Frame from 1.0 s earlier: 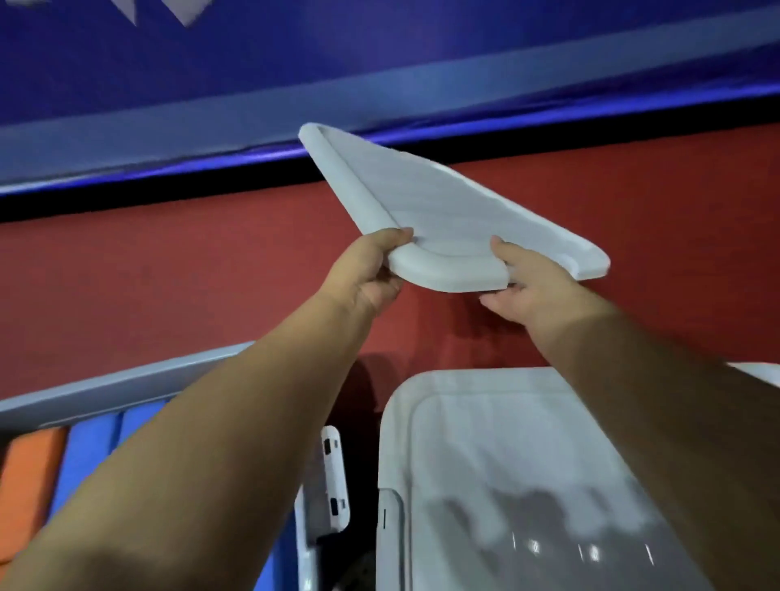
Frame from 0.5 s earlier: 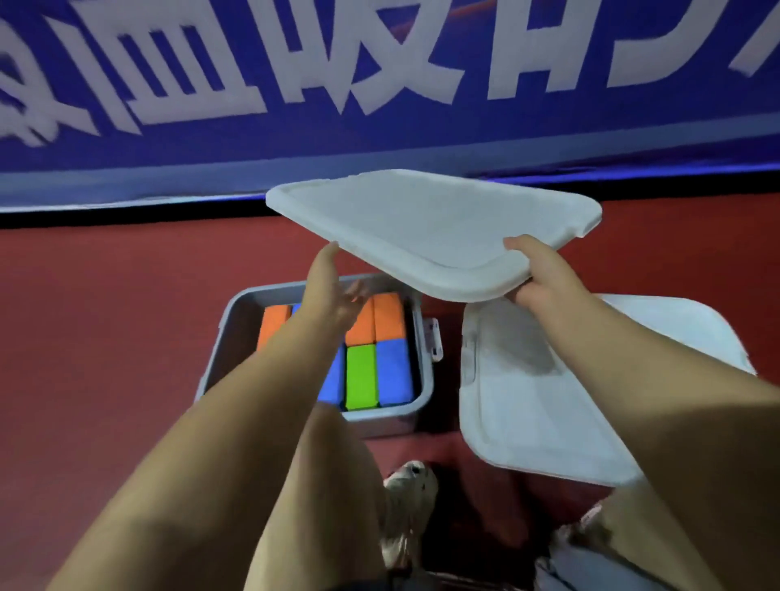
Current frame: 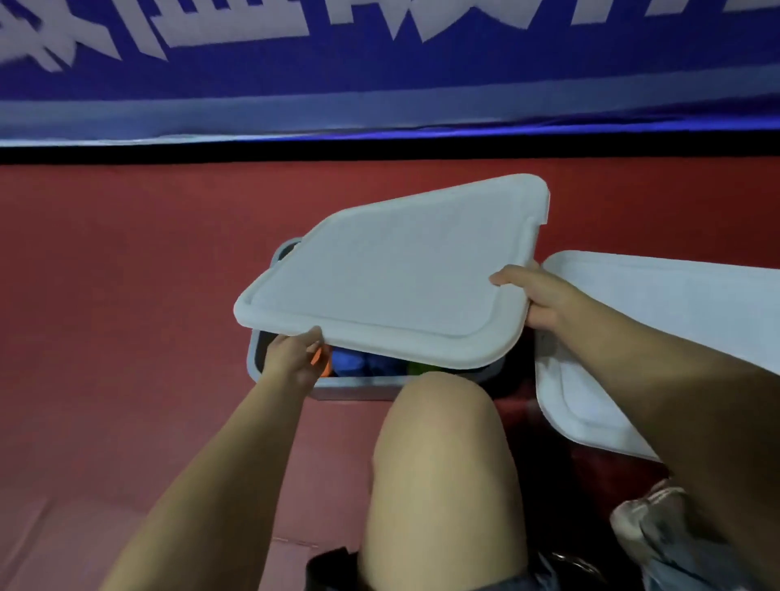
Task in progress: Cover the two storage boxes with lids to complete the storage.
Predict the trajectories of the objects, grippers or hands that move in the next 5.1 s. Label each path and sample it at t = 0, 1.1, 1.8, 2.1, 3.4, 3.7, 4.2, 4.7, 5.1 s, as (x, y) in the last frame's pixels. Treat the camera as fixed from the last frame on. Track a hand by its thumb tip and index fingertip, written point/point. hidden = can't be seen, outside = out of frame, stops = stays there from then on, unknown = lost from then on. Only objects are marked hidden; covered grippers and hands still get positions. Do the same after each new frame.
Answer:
white plastic box lid: (402, 271) (372, 295) (372, 296) (378, 300) (380, 298) (380, 299) (382, 302) (390, 313) (390, 315)
left hand: (324, 333)/(318, 323) (349, 364)/(328, 374) (344, 361)/(344, 370) (354, 376)/(355, 375) (354, 376)/(348, 377) (354, 369)/(345, 377) (357, 383)/(358, 378) (289, 359)/(284, 380) (285, 345)/(268, 374)
right hand: (489, 281)/(486, 257) (469, 316)/(503, 327) (473, 321)/(492, 330) (483, 323)/(508, 329) (476, 326)/(496, 307) (486, 326)/(504, 304) (499, 334)/(509, 308) (439, 348)/(415, 319) (423, 365)/(418, 337)

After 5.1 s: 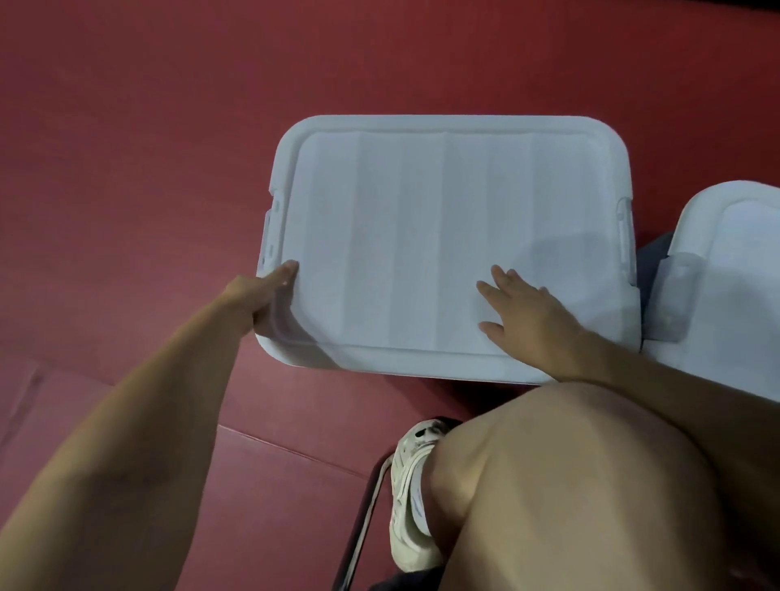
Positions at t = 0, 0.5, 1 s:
white plastic box lid: (448, 241) (453, 240) (466, 224)
left hand: (297, 261)/(272, 291) (289, 254)/(266, 256) (311, 223)/(291, 229)
right hand: (484, 321)/(483, 278) (488, 314)/(483, 275) (518, 325)/(515, 282)

